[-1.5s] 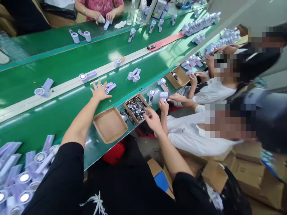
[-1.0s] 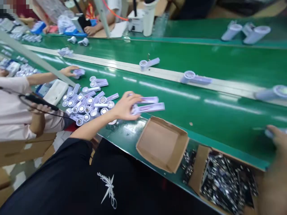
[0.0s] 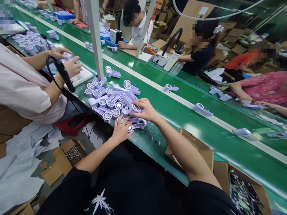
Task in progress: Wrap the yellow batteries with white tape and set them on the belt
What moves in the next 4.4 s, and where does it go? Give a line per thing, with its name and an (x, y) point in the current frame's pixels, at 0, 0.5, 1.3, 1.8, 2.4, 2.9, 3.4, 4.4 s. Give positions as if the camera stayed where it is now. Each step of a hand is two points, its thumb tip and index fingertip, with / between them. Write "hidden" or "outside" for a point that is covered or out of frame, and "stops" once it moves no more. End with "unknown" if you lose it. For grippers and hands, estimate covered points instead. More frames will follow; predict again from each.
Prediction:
pair of purple fan housings: (133, 104) (108, 94) stops
pair of purple fan housings: (130, 87) (130, 87) (135, 91) (136, 78) (78, 89) (80, 84) stops
pair of purple fan housings: (112, 72) (112, 72) (112, 72) (112, 72) (112, 72) (112, 72) (135, 81) (150, 123)
left hand: (132, 130)/(133, 121) (103, 117)/(99, 110) (90, 145)/(90, 144) unknown
right hand: (131, 115)/(130, 104) (109, 103)/(107, 95) (139, 98)/(137, 90) (138, 87)/(138, 80) (85, 92)/(80, 87) (107, 73)/(102, 68) (142, 90)/(139, 82) (177, 150)/(177, 138)

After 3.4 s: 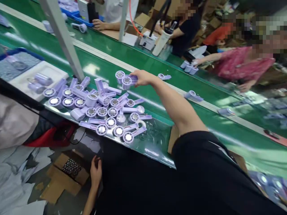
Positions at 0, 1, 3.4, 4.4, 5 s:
pair of purple fan housings: (126, 79) (153, 131) hidden hidden hidden
shallow cardboard tray: (175, 139) (181, 137) (39, 208) stops
cardboard carton of batteries: (71, 169) (71, 169) (82, 167) (73, 171) (70, 173)
left hand: (99, 160)/(97, 156) (151, 151)/(154, 147) (88, 182)/(89, 181) (63, 166)/(60, 169) (59, 171)/(59, 169)
right hand: (135, 88)/(130, 79) (183, 152)/(182, 139) (74, 171)/(74, 172) (58, 166)/(60, 162) (57, 168)/(55, 168)

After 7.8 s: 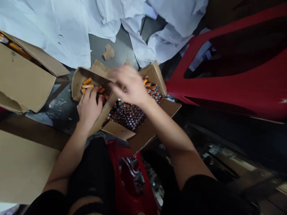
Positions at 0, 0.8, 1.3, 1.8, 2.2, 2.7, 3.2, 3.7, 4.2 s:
handful of yellow batteries: (96, 92) hidden hidden (86, 93) (86, 93) (86, 93) hidden hidden hidden
handful of yellow batteries: hidden (138, 80) (138, 81) (137, 82) (133, 84) (136, 98) (90, 87) stops
handful of yellow batteries: hidden hidden hidden hidden hidden hidden hidden (142, 86) (143, 93)
right hand: (110, 85)/(100, 80) (140, 96)/(135, 89) unknown

